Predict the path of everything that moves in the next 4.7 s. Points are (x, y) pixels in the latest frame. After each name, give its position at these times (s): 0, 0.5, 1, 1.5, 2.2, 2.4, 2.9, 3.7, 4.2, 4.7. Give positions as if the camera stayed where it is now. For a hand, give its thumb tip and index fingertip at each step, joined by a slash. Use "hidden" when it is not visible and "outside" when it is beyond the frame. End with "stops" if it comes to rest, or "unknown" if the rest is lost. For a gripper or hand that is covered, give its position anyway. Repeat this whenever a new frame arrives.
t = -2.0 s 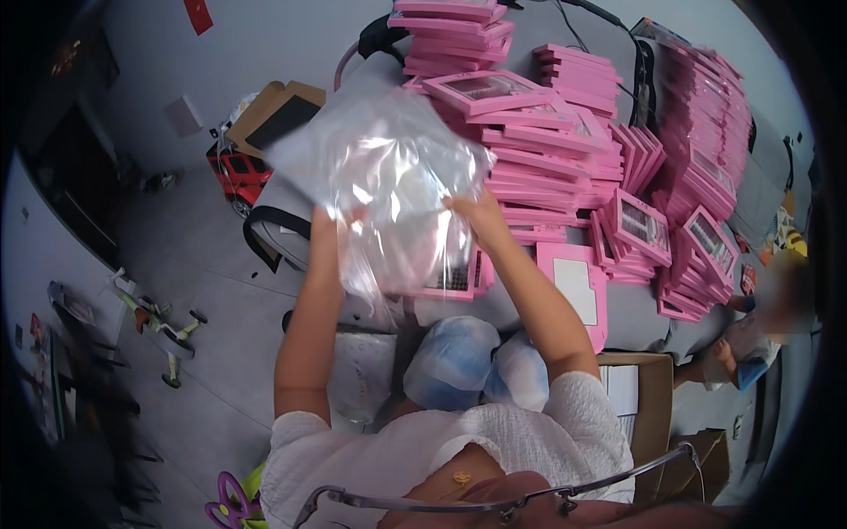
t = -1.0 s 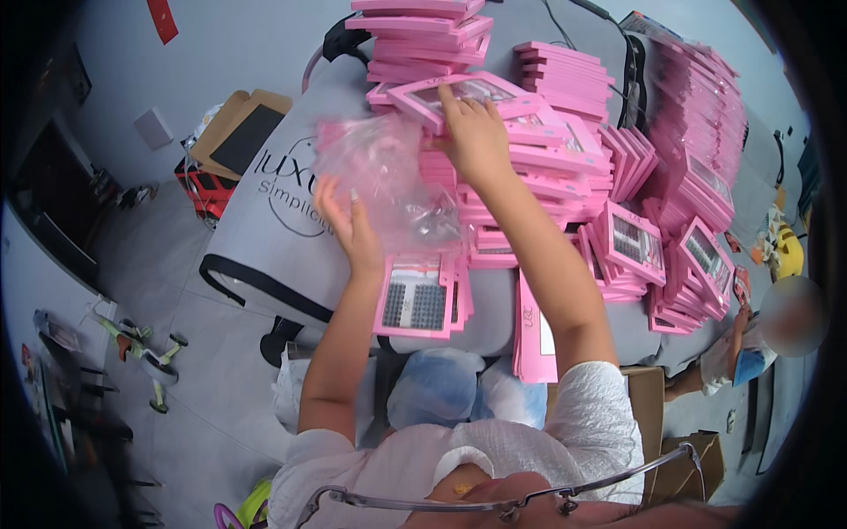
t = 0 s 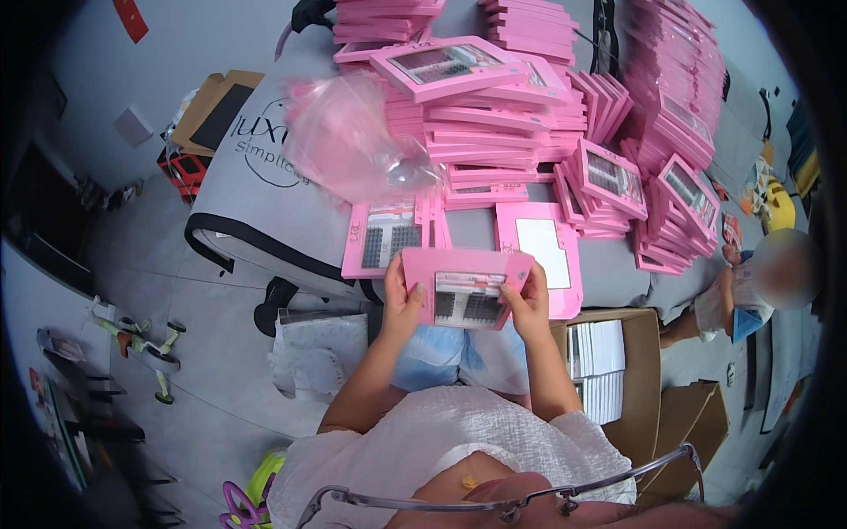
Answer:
pink eyelash box: (466, 288) (486, 317) (471, 324) (455, 330) (487, 330) (484, 328) (452, 289) (390, 243) (369, 248) (369, 248)
pink eyelash box: (447, 65) (447, 65) (447, 65) (447, 65) (447, 65) (447, 65) (447, 65) (446, 67) (440, 284) (493, 317)
left hand: (422, 285)/(396, 252) (442, 305)/(446, 305) (455, 336)/(448, 322) (452, 337)/(447, 318) (452, 335)/(449, 319) (454, 337)/(448, 309) (411, 296)/(403, 272) (398, 289)/(395, 252) (396, 278)/(387, 243) (451, 315)/(447, 288)
right hand: (499, 288)/(514, 253) (529, 298)/(525, 291) (485, 335)/(486, 318) (459, 333)/(459, 323) (528, 330)/(525, 320) (526, 314)/(526, 288) (482, 311)/(500, 271) (444, 94)/(432, 64) (489, 328)/(483, 309) (524, 314)/(532, 294)

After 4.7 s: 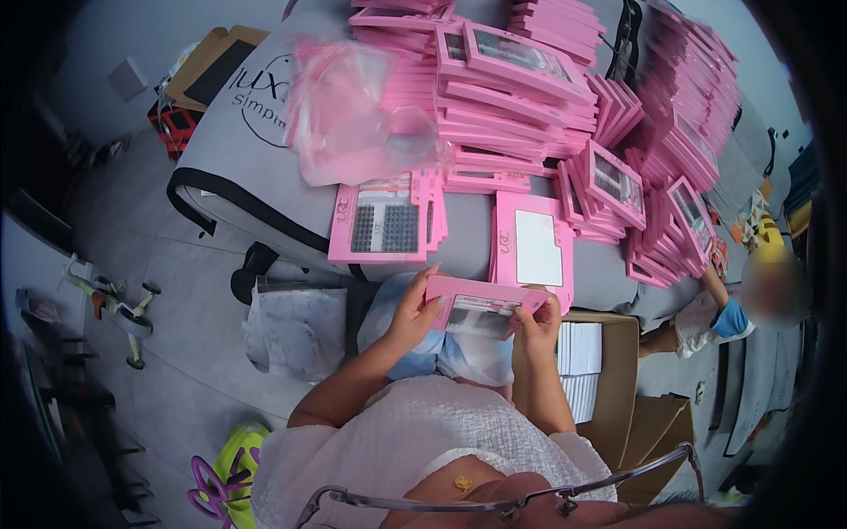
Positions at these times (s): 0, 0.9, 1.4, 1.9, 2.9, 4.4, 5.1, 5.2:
pink eyelash box: (484, 307) (470, 309) (481, 326) (479, 330) (478, 327) (380, 183) (414, 182) (414, 182)
left hand: (441, 300)/(439, 271) (433, 319)/(428, 308) (434, 328)/(434, 313) (436, 330)/(439, 315) (441, 334)/(438, 310) (339, 185)/(331, 168) (377, 258)/(382, 242) (364, 255)/(393, 251)
right hand: (516, 307)/(526, 287) (461, 324)/(465, 301) (450, 334)/(455, 321) (456, 338)/(465, 324) (449, 328)/(453, 316) (560, 238)/(557, 220) (528, 86)/(527, 56) (538, 104)/(528, 75)

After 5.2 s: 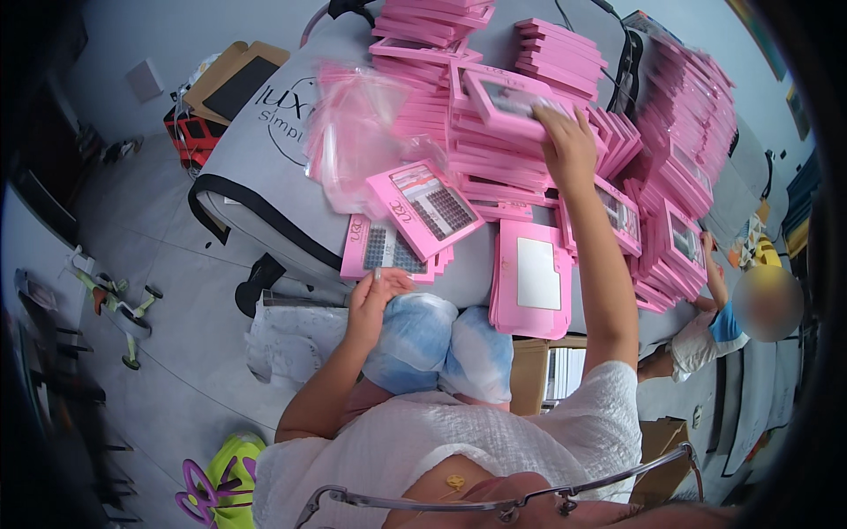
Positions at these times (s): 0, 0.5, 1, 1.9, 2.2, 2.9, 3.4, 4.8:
pink eyelash box: (523, 107) (465, 319) (493, 329) (471, 327) (471, 332) (506, 352) (513, 355) (498, 341)
left hand: (377, 272)/(403, 270) (430, 292)/(414, 265) (458, 309)/(459, 306) (453, 336)/(452, 322) (459, 341)/(457, 327) (473, 353)/(478, 341) (474, 352)/(479, 332) (461, 344)/(464, 330)
right hand: (542, 138)/(534, 111) (518, 326)/(533, 292) (528, 329)/(534, 324) (466, 338)/(468, 319) (470, 339)/(475, 328) (486, 352)/(491, 349) (487, 355)/(487, 347) (528, 351)/(533, 338)

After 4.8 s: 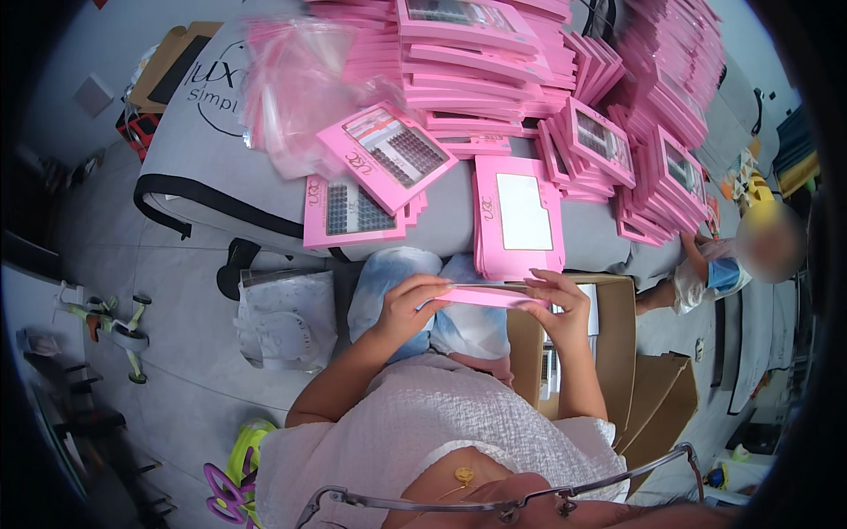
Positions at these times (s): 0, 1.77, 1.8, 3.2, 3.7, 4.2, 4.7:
pink eyelash box: (388, 155) (385, 191) (396, 194) hidden hidden hidden hidden
pink eyelash box: (487, 298) (402, 188) (409, 192) (354, 185) stops
pink eyelash box: (466, 20) (466, 20) (466, 20) (468, 20) (422, 282) (373, 224) (409, 294)
left hand: (448, 301)/(448, 286) (313, 168)/(321, 167) (317, 165)/(321, 162) (342, 224)/(345, 212) (374, 237)/(369, 203) (313, 207)/(302, 172) (365, 297)/(359, 278)
right hand: (523, 303)/(527, 287) (445, 179)/(436, 174) (450, 186)/(440, 180) (449, 43)/(445, 18) (472, 332)/(453, 325) (443, 263)/(465, 187) (456, 292)/(459, 271)

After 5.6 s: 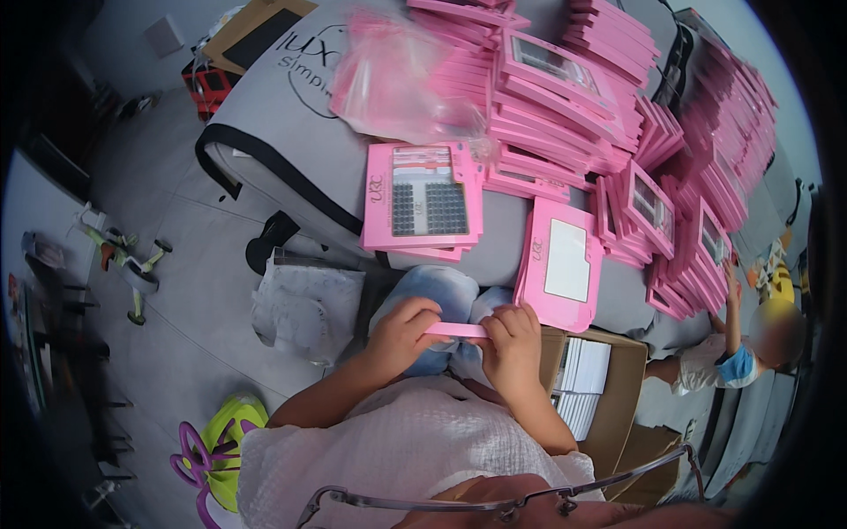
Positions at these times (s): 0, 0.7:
pink eyelash box: (463, 331) (475, 316)
left hand: (446, 341)/(439, 321) (442, 319)/(439, 304)
right hand: (472, 340)/(486, 324) (460, 325)/(468, 306)

